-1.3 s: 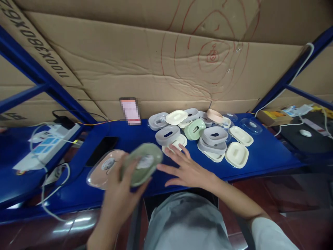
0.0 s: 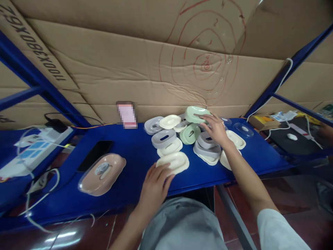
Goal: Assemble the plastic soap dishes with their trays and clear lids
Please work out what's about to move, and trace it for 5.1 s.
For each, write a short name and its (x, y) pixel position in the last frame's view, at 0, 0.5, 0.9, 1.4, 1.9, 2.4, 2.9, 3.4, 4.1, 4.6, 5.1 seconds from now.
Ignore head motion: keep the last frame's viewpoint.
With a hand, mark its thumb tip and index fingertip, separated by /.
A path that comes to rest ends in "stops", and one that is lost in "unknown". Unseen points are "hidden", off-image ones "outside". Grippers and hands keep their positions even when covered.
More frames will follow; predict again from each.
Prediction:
green soap dish: (198, 114) (200, 118) (201, 122) stops
pink soap dish: (102, 174) (102, 174) (122, 168) (150, 176) (150, 169) (170, 145) (177, 158) (143, 172) (136, 167) stops
clear lid with sticker: (102, 170) (102, 170) (121, 166) (155, 157) (174, 133) (184, 114) stops
cream tray: (173, 163) (170, 118) stops
cream tray: hidden hidden hidden hidden (162, 177) (185, 166) (252, 146) stops
gray soap dish: (206, 149) (206, 149) (206, 149) (206, 149) (206, 149) (206, 149) (206, 149) (205, 148) (204, 155) (180, 166) (184, 165)
gray soap dish: (208, 140) (208, 140) (208, 140) (208, 140) (208, 140) (208, 140) (208, 140) (208, 140) (208, 146) (205, 150) (205, 150)
cream tray: (208, 158) (208, 158) (208, 158) (208, 158) (208, 158) (208, 158) (208, 158) (208, 158) (192, 166) (193, 161) (184, 173)
left hand: (170, 173)/(173, 171) (167, 130)/(167, 121) (126, 175)/(117, 162) (152, 185)/(137, 166) (150, 180)/(152, 169) (169, 155)/(172, 146) (172, 172)/(179, 165) (139, 187)/(141, 178) (193, 180)/(197, 176) (172, 183)/(175, 172) (179, 181)/(181, 171)
right hand: (201, 124)/(199, 118) (204, 124)/(204, 117) (189, 140)/(185, 130) (167, 167)/(158, 162) (172, 144)/(167, 134) (195, 178)/(192, 173) (253, 154)/(251, 150) (206, 155)/(204, 149) (207, 164)/(206, 155) (181, 182)/(173, 177) (189, 179)/(182, 170)

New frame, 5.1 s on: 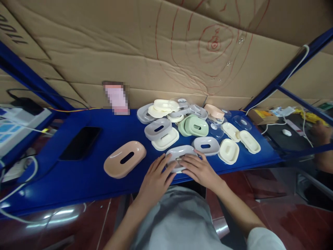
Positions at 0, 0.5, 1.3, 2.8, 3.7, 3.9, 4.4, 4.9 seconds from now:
pink soap dish: (125, 159) (125, 159) (125, 159) (125, 159) (148, 165) (160, 169) (161, 162) (160, 162)
gray soap dish: (180, 158) (182, 161) (176, 166) (105, 154) (106, 141) stops
gray soap dish: (206, 146) (206, 146) (206, 146) (206, 146) (200, 148) (196, 152) (192, 153) (190, 154)
clear lid with sticker: (215, 128) (215, 128) (195, 149) (102, 151) (105, 138) stops
left hand: (174, 173)/(177, 163) (173, 175)/(176, 166) (167, 177)/(166, 170) (110, 167)/(73, 153) (145, 180)/(147, 174) (157, 185)/(160, 177) (156, 177)/(160, 171) (156, 176)/(159, 170)
right hand: (184, 172)/(178, 162) (212, 145)/(205, 138) (206, 159)/(201, 145) (162, 174)/(153, 161) (200, 161)/(197, 149) (193, 164)/(191, 151) (196, 165)/(193, 158) (195, 166)/(191, 159)

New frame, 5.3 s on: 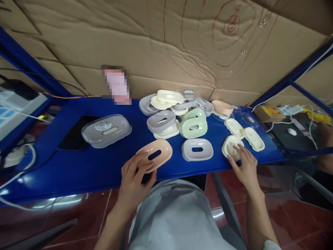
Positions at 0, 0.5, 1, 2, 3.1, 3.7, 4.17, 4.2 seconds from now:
pink soap dish: (154, 156) (140, 151) (157, 157) (153, 158) (154, 159) (157, 156) (140, 154) (138, 155)
gray soap dish: (197, 150) (197, 150) (197, 150) (197, 150) (197, 150) (197, 150) (207, 149) (207, 149)
cream tray: (233, 148) (173, 164) (158, 173) (154, 159) hidden hidden hidden hidden
clear lid with sticker: hidden hidden hidden (162, 123) (153, 153) (155, 153) (138, 152) (135, 153)
left hand: (153, 169)/(154, 166) (133, 170)/(135, 161) (142, 170)/(150, 163) (152, 172)/(151, 166) (150, 171)/(146, 154) (152, 168)/(152, 155) (137, 167)/(132, 155) (135, 168)/(130, 156)
right hand: (229, 156)/(231, 148) (192, 181)/(185, 180) (165, 177)/(162, 162) (166, 126)/(162, 121) (167, 168)/(158, 160) (170, 165)/(162, 156) (209, 161)/(207, 150) (211, 161)/(208, 151)

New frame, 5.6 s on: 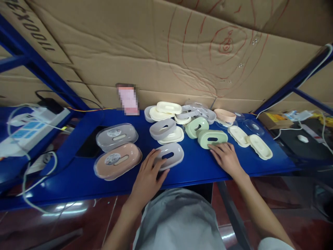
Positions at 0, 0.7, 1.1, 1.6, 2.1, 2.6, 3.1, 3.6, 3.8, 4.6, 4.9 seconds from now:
clear lid with sticker: (198, 108) (198, 108) (198, 108) (201, 109) (201, 109) (201, 109) (202, 108) (181, 150) (176, 160) stops
cream tray: (169, 108) (169, 108) (169, 108) (167, 107) (183, 159) (178, 159) (175, 163) (174, 161) hidden hidden hidden
gray soap dish: (169, 156) (167, 158) (165, 156) (167, 156) (160, 151) (179, 157) (175, 163) stops
left hand: (165, 168)/(166, 160) (165, 170)/(166, 163) (162, 168)/(164, 161) (164, 168)/(165, 161) (157, 168)/(158, 158) (175, 174)/(180, 164) (171, 176)/(172, 167) (172, 174)/(164, 150) (172, 174)/(166, 151) (171, 176)/(171, 160) (172, 180)/(172, 164)
right hand: (211, 152)/(207, 145) (196, 109)/(197, 97) (204, 110)/(200, 107) (174, 113)/(172, 110) (195, 171)/(190, 166) (187, 172)/(180, 165) (199, 112)/(202, 100) (190, 165)/(185, 150) (182, 173)/(175, 161) (181, 176)/(173, 162) (185, 173)/(177, 160)

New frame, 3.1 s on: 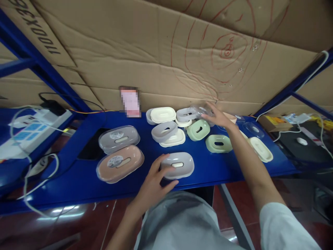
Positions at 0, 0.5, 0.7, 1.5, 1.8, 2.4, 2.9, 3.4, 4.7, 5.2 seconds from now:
green soap dish: (219, 144) (219, 144) (219, 144) (219, 144) (219, 144) (219, 144) (219, 144) (219, 144) (184, 159) (185, 164)
clear lid with sticker: (204, 111) (184, 153) (178, 162) (177, 162) (177, 162) (140, 145) (113, 129) stops
gray soap dish: (177, 166) (177, 166) (177, 165) (176, 165) (177, 165) (139, 148) (113, 134) stops
cream tray: (245, 139) (245, 139) (245, 139) (245, 139) (245, 139) (245, 139) (245, 139) (245, 139) (208, 158) (190, 164)
left hand: (173, 178)/(175, 169) (174, 177)/(167, 153) (174, 177)/(169, 154) (174, 179)/(174, 163) (175, 183)/(175, 167) (139, 161)/(128, 153) (116, 144)/(99, 127) (177, 164)/(178, 148) (178, 177)/(186, 165) (182, 179)/(188, 169)
right hand: (201, 115)/(203, 103) (192, 168)/(188, 153) (185, 176)/(178, 164) (184, 178)/(176, 165) (187, 175)/(180, 162) (188, 176)/(187, 156) (188, 171)/(183, 159) (199, 161)/(194, 154) (213, 173)/(208, 164) (196, 175)/(191, 164)

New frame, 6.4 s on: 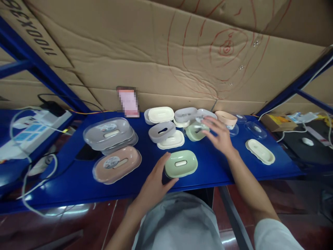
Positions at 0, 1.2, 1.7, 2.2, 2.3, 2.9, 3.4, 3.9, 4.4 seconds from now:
green soap dish: (181, 164) (178, 164) (107, 164) stops
clear lid with sticker: (201, 126) (180, 162) (108, 160) stops
cream tray: (172, 140) (172, 140) (172, 140) (172, 140) (169, 141) (174, 166) (176, 170) (176, 178) (174, 170)
green soap dish: (196, 132) (196, 132) (196, 132) (196, 132) (196, 132) (195, 135) (187, 147) stops
gray soap dish: (207, 116) (207, 116) (207, 116) (207, 116) (207, 116) (207, 116) (208, 119) (178, 165) (174, 168)
left hand: (173, 177)/(169, 155) (174, 177)/(169, 158) (109, 178)/(81, 161) (112, 182)/(71, 172) (121, 185)/(100, 179) (167, 177)/(170, 171) (168, 180)/(172, 177) (168, 180)/(171, 164) (168, 180)/(169, 170)
right hand: (202, 134)/(199, 123) (189, 177)/(187, 160) (189, 169)/(185, 156) (181, 166)/(176, 153) (177, 162)/(173, 147) (202, 145)/(197, 139) (208, 124)/(209, 119) (188, 179)/(180, 171) (179, 182)/(174, 173)

